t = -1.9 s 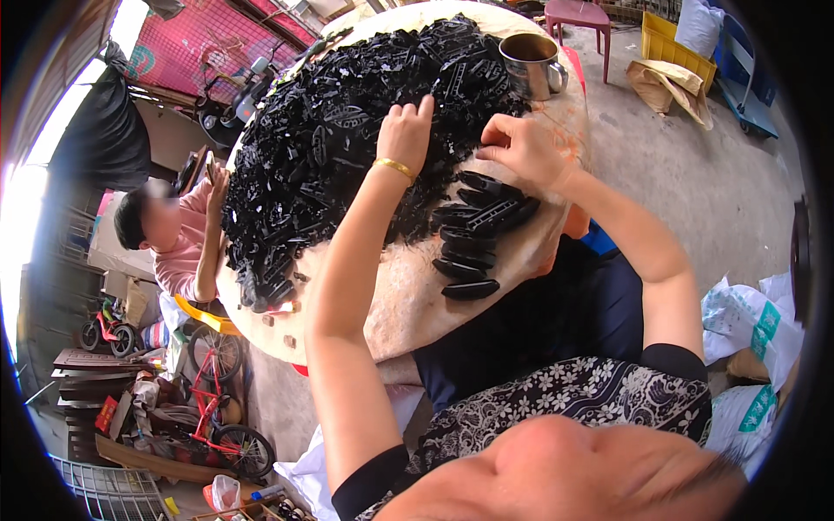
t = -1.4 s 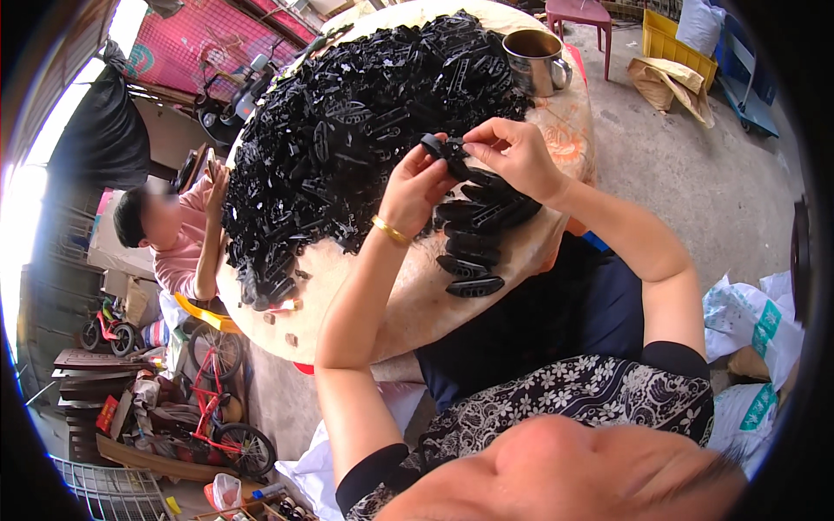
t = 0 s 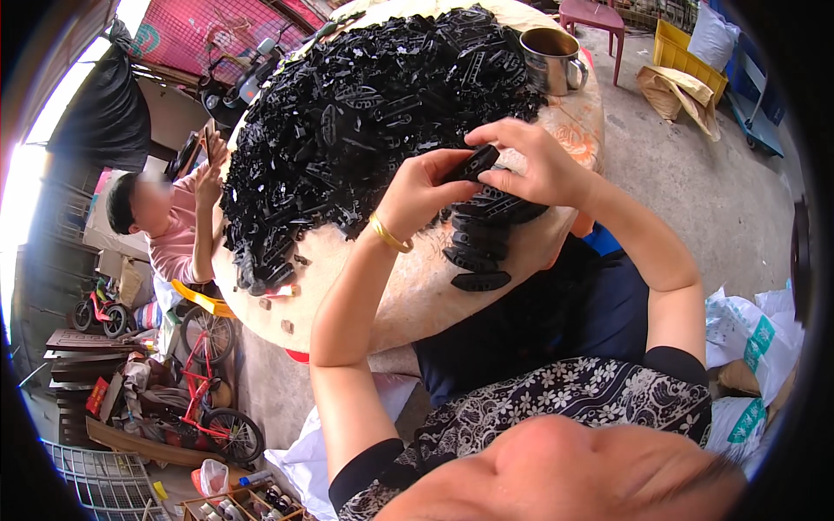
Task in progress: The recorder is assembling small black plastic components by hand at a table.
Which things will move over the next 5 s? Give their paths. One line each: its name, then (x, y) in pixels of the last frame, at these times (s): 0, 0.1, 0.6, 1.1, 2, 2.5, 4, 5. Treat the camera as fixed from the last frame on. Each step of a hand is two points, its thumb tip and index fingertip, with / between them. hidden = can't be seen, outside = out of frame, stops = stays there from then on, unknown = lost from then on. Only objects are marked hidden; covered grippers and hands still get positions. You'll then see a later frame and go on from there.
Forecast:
black oval plastic piece: (473, 163) (471, 167) (500, 194) hidden hidden hidden hidden hidden
black oval plastic piece: hidden hidden hidden (376, 101) (394, 129) (439, 141) (478, 167) (481, 171)
left hand: (473, 186)/(475, 158) (472, 186)/(473, 155) (501, 207)/(503, 183) (399, 132)/(396, 111) (379, 122)/(387, 118) (435, 147)/(425, 124) (462, 177)/(478, 155) (486, 190)/(482, 158)
right hand: (493, 171)/(477, 152) (490, 175)/(476, 151) (508, 129)/(499, 114) (499, 135)/(502, 133) (497, 139)/(492, 132) (479, 144)/(475, 137) (485, 163)/(478, 151) (497, 157)/(484, 143)

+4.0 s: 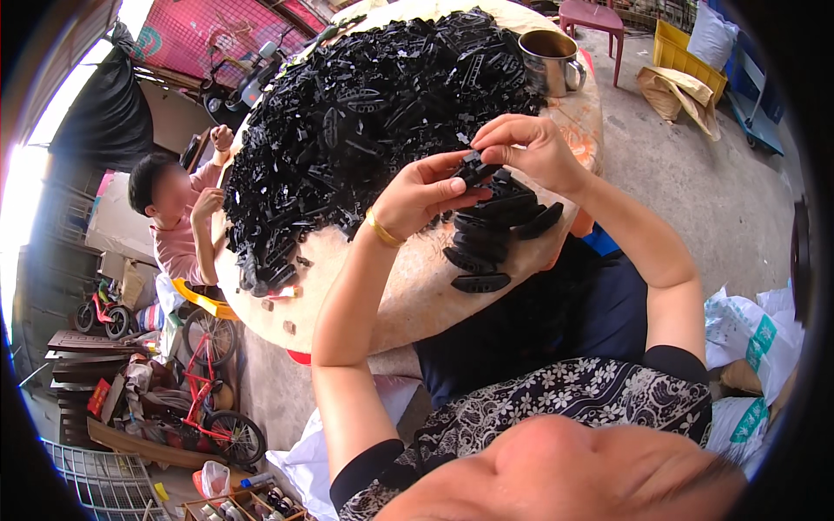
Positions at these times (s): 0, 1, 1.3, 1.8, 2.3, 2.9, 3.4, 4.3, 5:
black oval plastic piece: (477, 168) (480, 172) (497, 195) hidden hidden hidden hidden hidden hidden
black oval plastic piece: hidden hidden hidden hidden hidden (461, 140) (457, 153) (464, 152) (490, 193)
left hand: (462, 178)/(477, 156) (485, 191)/(482, 160) (504, 220)/(507, 188) (417, 125)/(406, 116) (406, 117)/(399, 107) (465, 149)/(462, 139) (468, 165)/(466, 137) (473, 162)/(462, 133) (505, 213)/(490, 185)
right hand: (484, 164)/(478, 153) (497, 158)/(484, 145) (505, 143)/(504, 130) (515, 141)/(518, 134) (511, 140)/(506, 136) (485, 145)/(483, 135) (481, 150)/(483, 140) (486, 162)/(476, 143) (520, 140)/(520, 123)

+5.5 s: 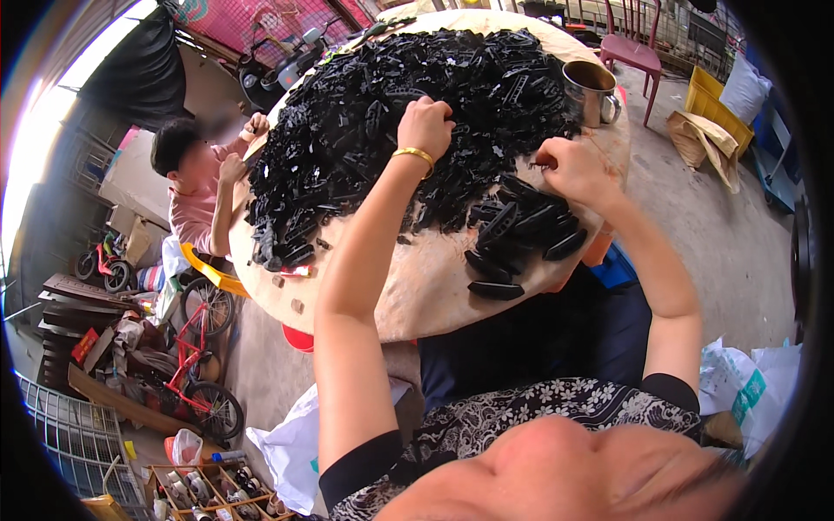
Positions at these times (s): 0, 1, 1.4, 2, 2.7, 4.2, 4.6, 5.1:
black oval plastic piece: hidden (494, 163) (492, 163) (493, 187) (499, 182) hidden hidden hidden
bunch of black oval plastic pieces: (519, 233) (519, 233) (519, 233) (519, 233) (519, 233) (550, 259) hidden hidden
left hand: (449, 126)/(447, 117) (485, 168)/(488, 149) (486, 158)/(494, 145) (504, 191)/(509, 180) (497, 202)/(499, 170) (535, 307)/(547, 238) (534, 293)/(559, 238) (421, 150)/(385, 132)
right hand: (548, 169)/(541, 159) (524, 164)/(523, 156) (521, 168)/(517, 159) (534, 205)/(515, 187) (515, 187)/(508, 159) (546, 280)/(540, 229) (592, 305)/(584, 262) (462, 247)/(443, 215)

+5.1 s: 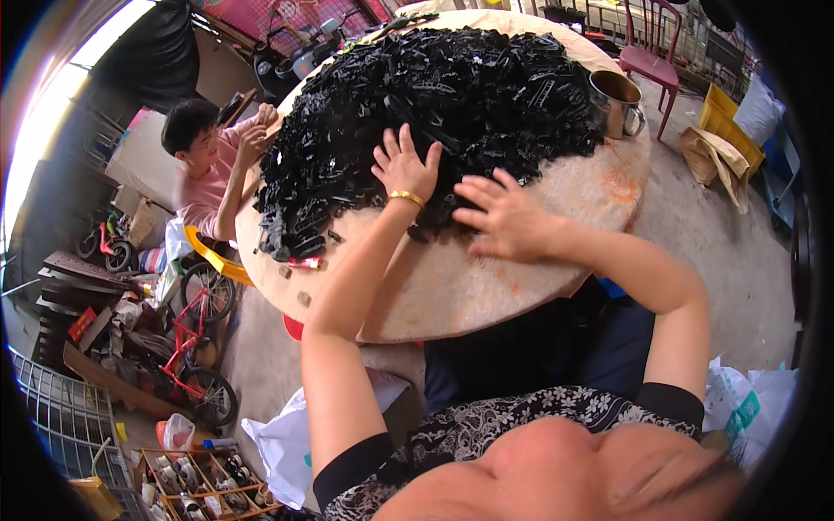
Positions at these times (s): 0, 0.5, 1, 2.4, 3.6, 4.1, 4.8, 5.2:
black oval plastic piece: hidden (503, 210) (503, 210) (526, 218) (506, 197) (527, 220) (535, 258) (535, 258)
black oval plastic piece: hidden hidden hidden (433, 185) (433, 185) (433, 185) (480, 183) (518, 218)
left hand: (440, 148)/(403, 126) (513, 119)/(489, 94) (455, 142)/(434, 134) (530, 225)/(531, 200) (507, 203)/(510, 185) (496, 207)/(498, 180) (474, 183)/(477, 167) (517, 220)/(521, 200)
right hand: (478, 249)/(461, 215) (521, 146)/(519, 121) (531, 155)/(518, 128) (553, 168)/(545, 157) (529, 204)/(530, 192) (533, 234)/(530, 220) (554, 190)/(550, 176) (552, 189)/(553, 174)

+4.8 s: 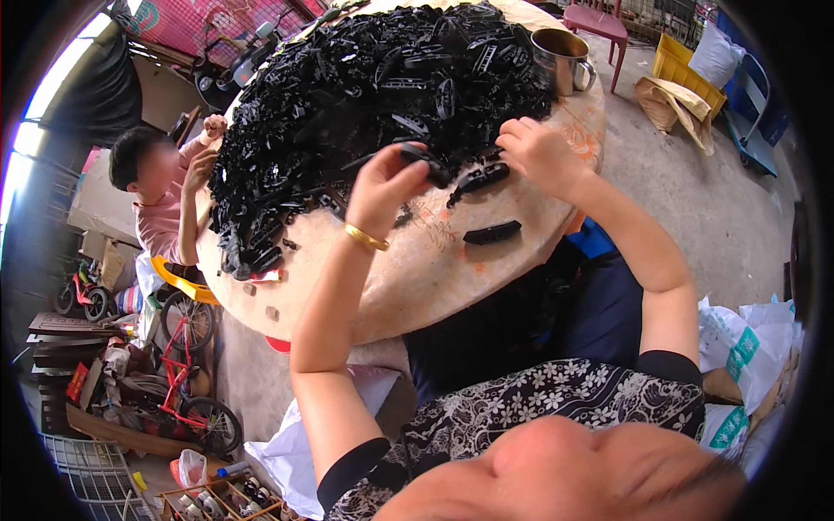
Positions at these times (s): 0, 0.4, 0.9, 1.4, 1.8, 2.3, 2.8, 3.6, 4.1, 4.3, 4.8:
black oval plastic piece: (425, 164) (471, 194) (466, 180) (456, 194) (455, 205) (471, 204) (488, 226) stops
black oval plastic piece: (409, 125) (409, 125) (409, 125) (409, 125) (409, 125) (409, 125) (412, 121) (464, 173) (458, 170) (467, 170) (482, 197)
left hand: (420, 165)/(420, 148) (471, 196)/(473, 174) (459, 187)/(460, 164) (445, 171)/(469, 174) (457, 183)/(475, 186) (474, 221)/(474, 192) (402, 134)/(411, 116) (458, 180)/(460, 153) (458, 174)/(453, 148) (461, 175)/(454, 150) (421, 163)/(415, 140)
right hand: (507, 158)/(500, 145) (504, 158)/(503, 141) (485, 182)/(483, 172) (491, 192)/(477, 188) (495, 203)/(477, 193) (491, 211)/(484, 192) (505, 158)/(498, 152) (479, 168)/(474, 154) (482, 180)/(478, 168) (478, 179)/(473, 164) (491, 202)/(489, 188)

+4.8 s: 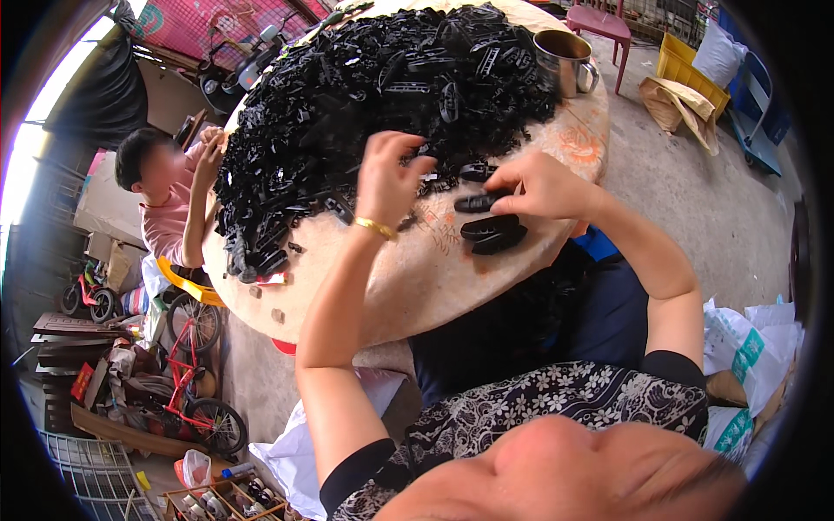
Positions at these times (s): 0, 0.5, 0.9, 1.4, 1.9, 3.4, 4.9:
black oval plastic piece: (482, 202) (495, 221) stops
black oval plastic piece: (359, 165) (357, 162) (386, 146) (462, 176) (459, 182) (489, 213) (489, 213)
left hand: (422, 167)/(416, 144) (365, 169)/(353, 147) (370, 140)/(377, 139) (454, 179)/(456, 155) (448, 167)/(468, 161) (325, 223)/(335, 203) (425, 152)/(421, 146)
right hand: (492, 205)/(491, 192) (507, 152)/(512, 147) (499, 152)/(498, 145) (484, 168)/(479, 155) (490, 171)/(480, 165) (494, 185)/(494, 174) (493, 147)/(492, 137)

